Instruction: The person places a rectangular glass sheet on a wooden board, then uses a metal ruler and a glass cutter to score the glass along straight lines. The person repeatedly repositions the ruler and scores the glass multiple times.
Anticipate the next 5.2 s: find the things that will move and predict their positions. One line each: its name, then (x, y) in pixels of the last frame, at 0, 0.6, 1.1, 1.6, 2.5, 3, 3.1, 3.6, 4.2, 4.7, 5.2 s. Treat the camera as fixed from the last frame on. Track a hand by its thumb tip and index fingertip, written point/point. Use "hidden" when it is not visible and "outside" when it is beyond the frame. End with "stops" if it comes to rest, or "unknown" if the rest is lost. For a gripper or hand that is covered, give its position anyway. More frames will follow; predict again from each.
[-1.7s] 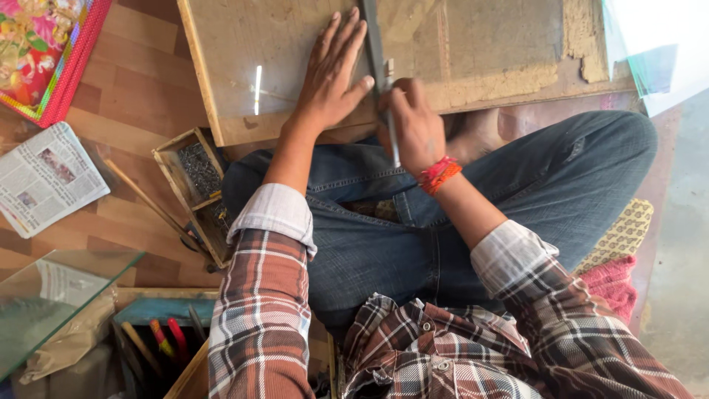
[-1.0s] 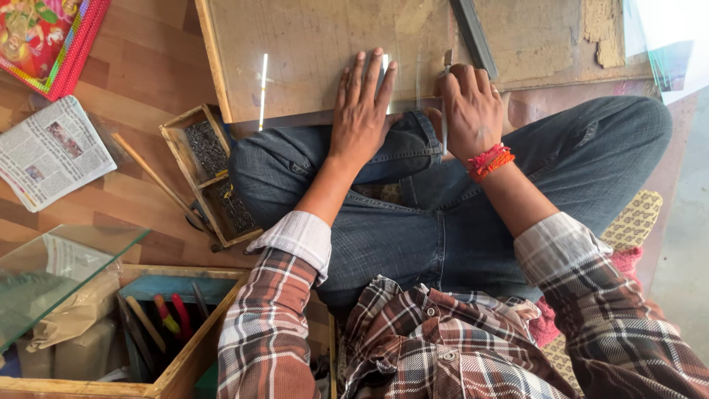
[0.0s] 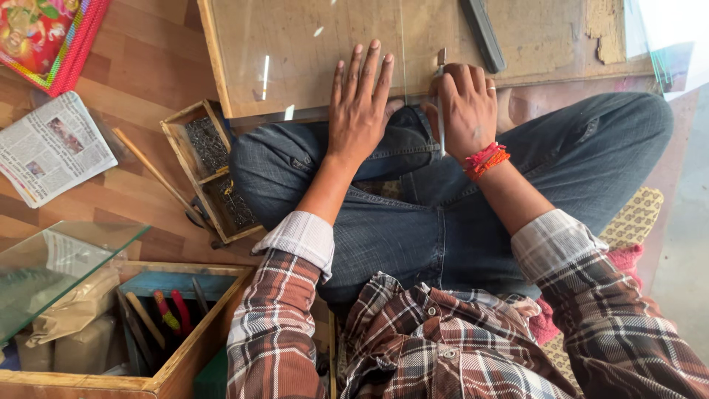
silver glass cutter: (441, 103) (491, 29) hidden hidden (701, 36) (616, 37) (570, 47) (419, 48) (419, 45) (416, 49) (419, 55)
dark metal ruler: (483, 33) (483, 33) (483, 33) (483, 33) (483, 33) (483, 33) (483, 33) (483, 33) (295, 23) (373, 39) (385, 50)
clear rectangular glass sheet: (310, 61) (310, 15) (315, 37) (319, 30) (313, 34) (311, 42) (313, 41) (311, 42) (304, 46) stops
clear cut glass piece: (493, 53) (498, 24) (682, 49) (678, 43) (671, 33) hidden hidden hidden hidden hidden hidden
left hand: (402, 101)/(390, 49) (422, 89)/(397, 23) (352, 36)/outside (375, 58)/(373, 1) (310, 78)/(311, 50) (297, 78)/(265, 50) (295, 74)/(261, 51) (284, 81)/(251, 59) (306, 56)/(298, 29) (390, 61)/outside (393, 81)/outside
right hand: (425, 108)/(436, 87) (461, 20)/(485, 6) (706, 12)/outside unknown

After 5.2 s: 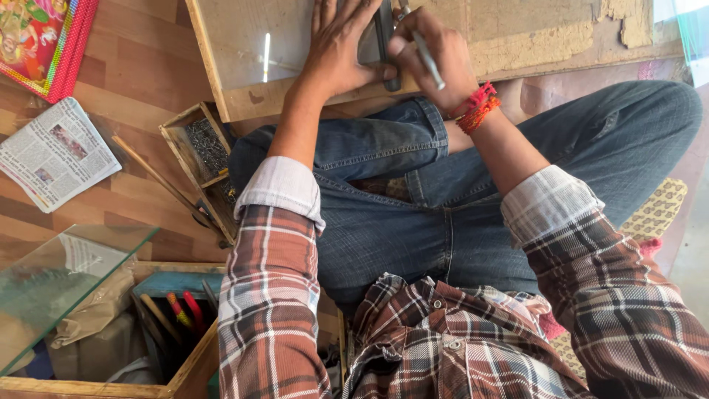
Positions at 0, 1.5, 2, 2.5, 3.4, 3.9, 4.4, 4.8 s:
silver glass cutter: (423, 51) hidden hidden hidden (472, 64) (459, 55) outside (548, 20)
dark metal ruler: (387, 44) (381, 18) (382, 22) (382, 31) (444, 27) (457, 10) stops
clear rectangular glass sheet: (301, 47) (301, 47) (301, 47) (301, 47) (316, 64) (326, 53) (328, 44) (387, 24)
left hand: (396, 76)/outside (395, 82)/outside (393, 80)/outside (392, 77)/outside (389, 111)/(393, 44) (415, 109)/(404, 51) (424, 105)/(401, 42) (413, 88)/(383, 18)

